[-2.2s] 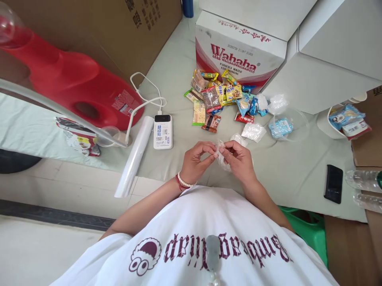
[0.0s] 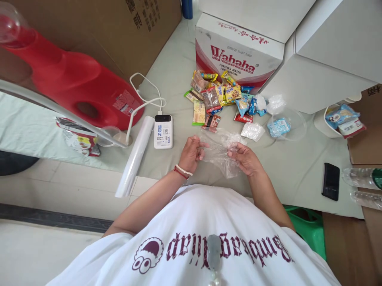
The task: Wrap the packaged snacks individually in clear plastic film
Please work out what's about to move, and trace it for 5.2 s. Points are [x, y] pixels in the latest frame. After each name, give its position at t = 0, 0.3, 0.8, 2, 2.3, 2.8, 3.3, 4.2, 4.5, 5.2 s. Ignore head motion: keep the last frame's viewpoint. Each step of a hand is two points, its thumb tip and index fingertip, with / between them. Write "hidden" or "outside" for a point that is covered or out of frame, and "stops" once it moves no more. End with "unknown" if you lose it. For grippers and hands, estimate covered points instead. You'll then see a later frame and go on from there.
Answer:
clear plastic film sheet: [220, 153] [219, 149] [218, 152] [224, 158] [216, 158] [217, 160] [217, 161] [220, 160] [221, 153] [225, 150]
light blue snack packet: [244, 106] [244, 106] [244, 106] [244, 106] [244, 106] [240, 98] [221, 153] [224, 156] [224, 156] [230, 153]
left hand: [199, 135]/[199, 142] [211, 152]/[207, 154] [207, 150]/[203, 158] [208, 160]/[207, 148] [203, 169]/[201, 148] unknown
right hand: [227, 153]/[228, 148] [226, 152]/[230, 145] [231, 156]/[233, 149] [248, 134]/[244, 139] [234, 154]/[231, 148] [240, 106]/[244, 100] [230, 151]/[228, 154] [243, 191]/[239, 185] [249, 156]/[247, 161] [229, 136]/[227, 138]

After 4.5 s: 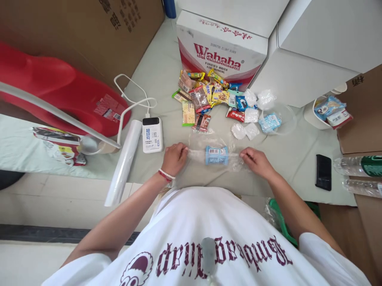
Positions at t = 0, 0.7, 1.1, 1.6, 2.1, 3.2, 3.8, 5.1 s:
clear plastic film sheet: [214, 153] [217, 150] [210, 154] [219, 152] [223, 153] [268, 121] [272, 121] [272, 121]
clear plastic film sheet: [252, 131] [252, 131] [252, 131] [252, 131] [252, 131] [252, 131] [247, 130] [220, 149]
light blue snack packet: [217, 155] [222, 152] [215, 153] [218, 152] [222, 153] [268, 121] [272, 121] [272, 121]
left hand: [187, 148]/[186, 153] [211, 157]/[221, 151] [185, 148]/[193, 147] [211, 152]/[210, 155] [219, 153]/[211, 139] [187, 172]/[186, 166] [186, 169]/[186, 166] [210, 154]/[209, 156]
right hand: [241, 154]/[240, 158] [220, 135]/[219, 136] [225, 162]/[210, 158] [223, 163]/[211, 161] [234, 154]/[235, 153] [276, 114]/[275, 115] [251, 137]/[250, 139] [235, 152]/[236, 155]

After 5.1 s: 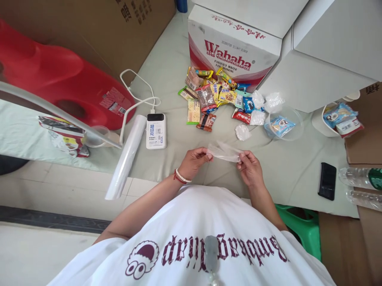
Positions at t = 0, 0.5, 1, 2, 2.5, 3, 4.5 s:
clear plastic film sheet: [225, 153] [235, 162] [237, 149] [213, 147] [220, 157] [213, 152] [218, 148]
left hand: [213, 156]/[212, 157] [205, 172]/[206, 174] [227, 160]/[222, 160] [202, 145]/[201, 151] [207, 152]/[207, 157] [196, 145]/[193, 151] [205, 138]/[200, 142]
right hand: [239, 155]/[239, 158] [251, 153]/[252, 153] [239, 148]/[241, 152] [235, 152]/[237, 152] [210, 153]/[210, 152] [233, 159]/[233, 159] [241, 143]/[242, 147]

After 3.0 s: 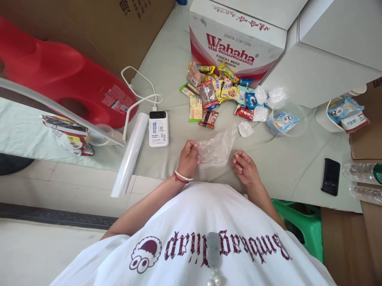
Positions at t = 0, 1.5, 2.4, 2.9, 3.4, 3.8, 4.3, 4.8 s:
clear plastic film sheet: [216, 149] [221, 145] [223, 152] [224, 150] [219, 154] stops
clear plastic film sheet: [245, 129] [245, 129] [245, 129] [245, 129] [225, 123] stops
red and white snack packet: [244, 113] [244, 113] [244, 113] [243, 110] [233, 134] [226, 145] [218, 153] [217, 153]
left hand: [199, 142]/[196, 148] [208, 135]/[203, 139] [192, 152]/[198, 135] [197, 153]/[201, 135] [204, 163]/[198, 134] [200, 167]/[197, 135] [194, 167]/[211, 162] [193, 171]/[197, 167]
right hand: [236, 155]/[237, 156] [245, 140]/[245, 144] [254, 151]/[255, 149] [249, 111]/[247, 109] [242, 130]/[236, 128] [231, 142]/[227, 139] [231, 163]/[229, 156] [244, 161]/[240, 161]

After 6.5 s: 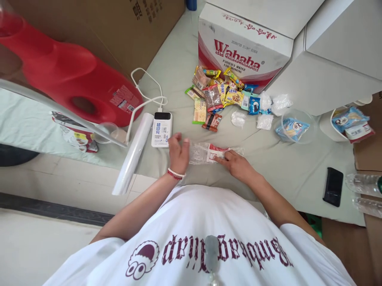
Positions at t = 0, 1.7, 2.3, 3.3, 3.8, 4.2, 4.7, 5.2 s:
clear plastic film sheet: [214, 153] [303, 129] hidden [291, 125] stops
clear plastic film sheet: [238, 119] [238, 119] [238, 119] [232, 151] [234, 156] [234, 148] [231, 142] [223, 145]
red and white snack packet: [217, 154] [302, 130] hidden [290, 125] stops
left hand: [187, 143]/[185, 136] [220, 166]/[224, 150] [193, 167]/[191, 160] [225, 149]/[221, 152] [225, 146]/[224, 147] [225, 144]/[222, 156] [222, 144]/[216, 145] [212, 143]/[207, 146]
right hand: [227, 162]/[214, 157] [313, 133]/[309, 124] [276, 106]/[271, 107] [242, 151]/[241, 152] [249, 157]/[247, 155] [246, 156]/[247, 158] [245, 159]/[246, 160] [232, 145]/[234, 142]

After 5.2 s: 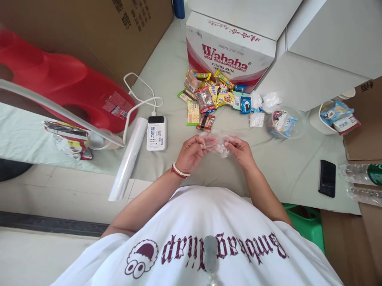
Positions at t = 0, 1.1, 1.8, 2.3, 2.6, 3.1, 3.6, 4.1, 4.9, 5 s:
clear plastic film sheet: [217, 144] [221, 145] [223, 149] [214, 149] [212, 149] [219, 153] [217, 158] stops
dark blue snack packet: [245, 104] [245, 104] [245, 104] [245, 104] [245, 104] [245, 104] [245, 104] [246, 102] [230, 101] [224, 103]
left hand: [206, 142]/[202, 145] [215, 146]/[211, 151] [211, 140]/[209, 147] [198, 134]/[199, 144] [189, 135]/[188, 142] [203, 154]/[206, 148] [203, 159]/[205, 144] [199, 159]/[201, 145] [201, 170]/[204, 155] [201, 170]/[204, 155]
right hand: [226, 143]/[228, 140] [235, 136]/[231, 151] [235, 146]/[236, 151] [222, 149]/[222, 152] [242, 149]/[243, 150] [242, 159]/[242, 159] [234, 146]/[235, 146] [241, 109]/[249, 103] [233, 105]/[233, 104] [222, 109]/[225, 107]

